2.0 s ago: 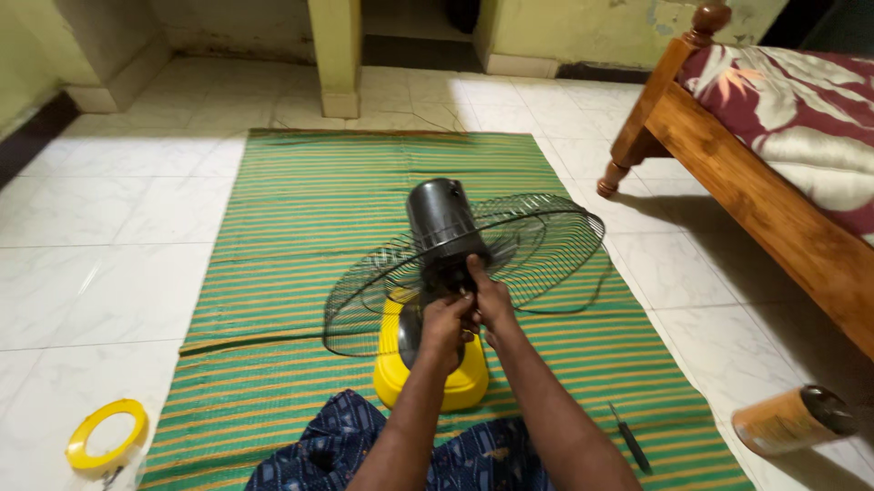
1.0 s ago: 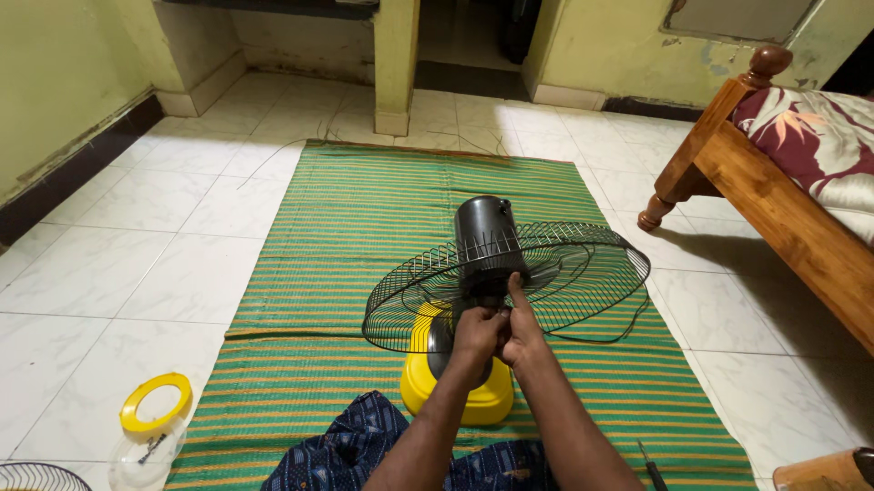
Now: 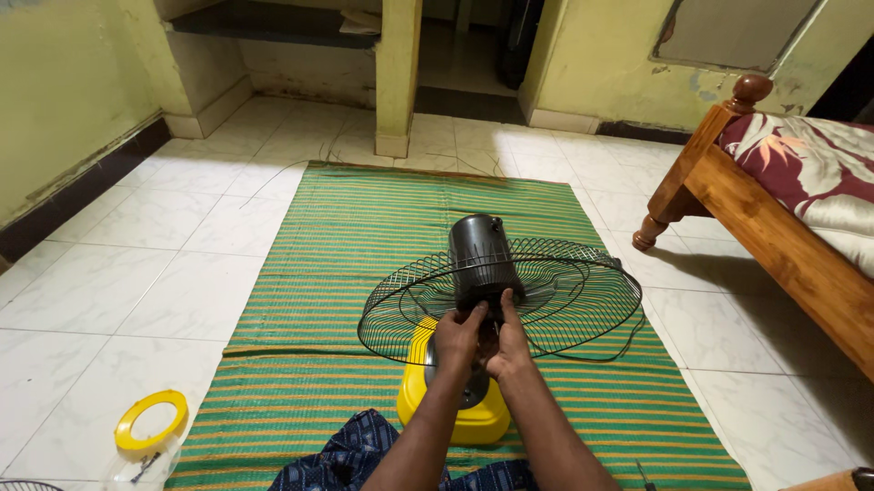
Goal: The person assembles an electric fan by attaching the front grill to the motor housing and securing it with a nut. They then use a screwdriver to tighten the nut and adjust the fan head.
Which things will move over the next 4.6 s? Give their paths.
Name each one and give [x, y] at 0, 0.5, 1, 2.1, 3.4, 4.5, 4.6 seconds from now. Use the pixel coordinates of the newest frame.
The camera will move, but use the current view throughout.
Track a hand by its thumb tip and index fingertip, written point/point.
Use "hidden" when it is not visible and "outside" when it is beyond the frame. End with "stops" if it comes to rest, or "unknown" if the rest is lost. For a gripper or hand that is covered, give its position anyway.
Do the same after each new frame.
left hand: [481, 304]/[476, 313] [480, 302]/[477, 314] [483, 308]/[478, 316] [482, 336]/[476, 321] [475, 314]/[474, 312] [484, 316]/[486, 337] [490, 316]/[493, 327]

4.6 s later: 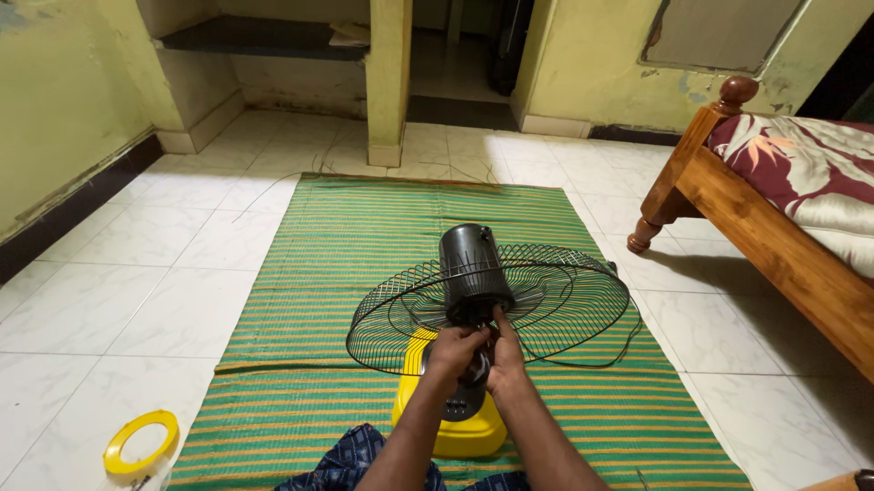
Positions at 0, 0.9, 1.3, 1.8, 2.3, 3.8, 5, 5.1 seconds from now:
left hand: [486, 328]/[489, 339] [486, 336]/[482, 347] [486, 332]/[477, 342] [486, 336]/[477, 344] [490, 334]/[477, 340] [484, 343]/[481, 337] [476, 326]/[463, 324] [477, 325]/[463, 325]
right hand: [498, 309]/[476, 311] [499, 308]/[474, 313] [498, 307]/[473, 314] [504, 312]/[480, 314] [506, 312]/[478, 311] [518, 325]/[484, 324] [516, 331]/[486, 325] [515, 332]/[484, 324]

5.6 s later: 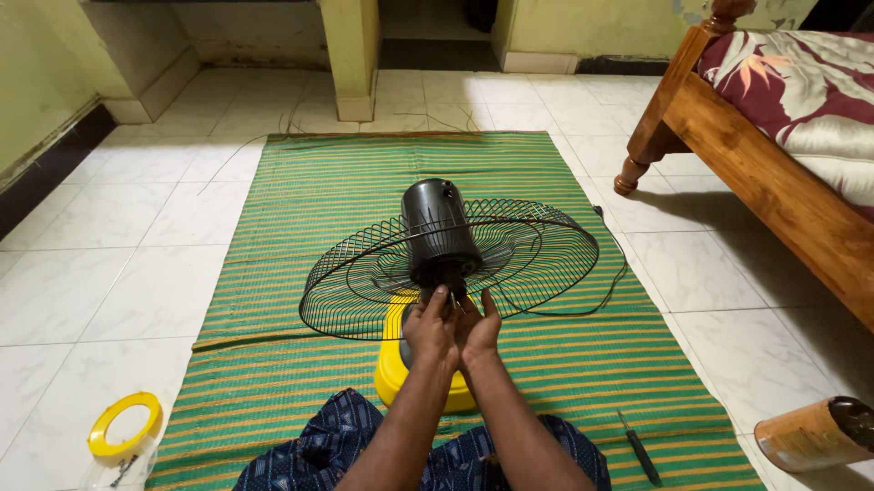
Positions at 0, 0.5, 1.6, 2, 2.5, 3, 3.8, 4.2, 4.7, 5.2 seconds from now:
black plastic lock nut: [449, 288] [451, 282] [450, 278] [446, 279] [444, 281] [449, 279] [446, 283] [440, 284] [436, 313] [418, 337]
left hand: [440, 291]/[436, 290] [440, 281]/[433, 281] [448, 272]/[446, 281] [455, 268]/[436, 280] [434, 280]/[445, 280] [442, 280]/[439, 286] [439, 280]/[436, 288] [448, 280]/[426, 285] [447, 329]/[414, 305] [405, 342]/[418, 329]
right hand: [487, 291]/[450, 285] [486, 288]/[454, 284] [486, 285]/[460, 280] [485, 286]/[459, 279] [489, 288]/[470, 280] [490, 288]/[465, 283] [490, 292]/[459, 288] [486, 291]/[446, 288] stops

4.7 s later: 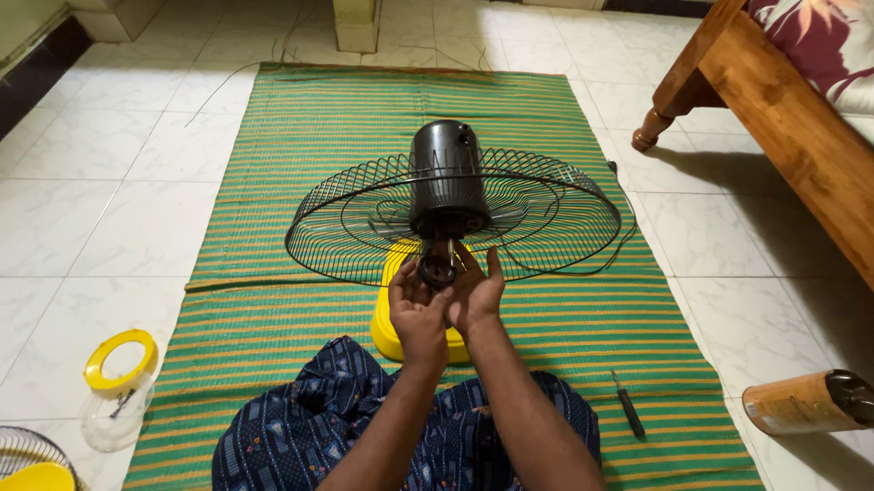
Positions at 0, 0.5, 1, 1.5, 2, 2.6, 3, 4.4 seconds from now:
black plastic lock nut: [437, 270] [418, 294] [443, 282] [446, 266] [447, 249] [447, 240] stops
left hand: [449, 288]/[414, 260] [403, 299]/[417, 286] [427, 289]/[430, 288] [431, 263]/[439, 262] [437, 245]/[434, 250] [437, 242]/[429, 246] [444, 235]/[429, 240] [468, 238]/[442, 228]

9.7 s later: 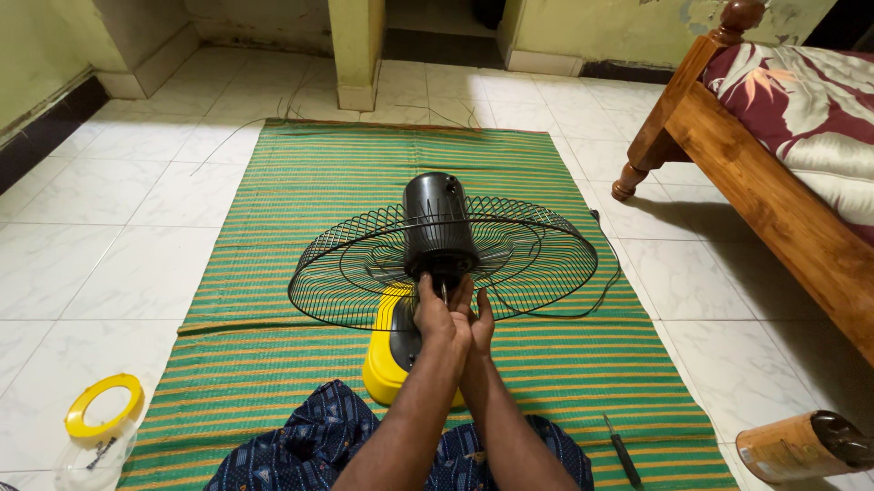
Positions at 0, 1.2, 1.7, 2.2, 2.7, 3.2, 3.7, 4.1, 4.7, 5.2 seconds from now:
left hand: [424, 275]/[439, 274] [435, 268]/[424, 276] [460, 277]/[432, 266] [450, 282]/[453, 266] [431, 274]/[431, 279] [426, 277]/[446, 279] [427, 272]/[440, 276] [430, 269]/[435, 279] [451, 268]/[420, 277] [465, 293]/[443, 273]
right hand: [485, 292]/[463, 280] [483, 290]/[444, 282] [483, 290]/[442, 279] [483, 289]/[440, 275] [484, 288]/[444, 281] [487, 292]/[462, 281] [487, 288]/[459, 280] [486, 289]/[456, 279] [485, 293]/[443, 283] [484, 289]/[445, 282]

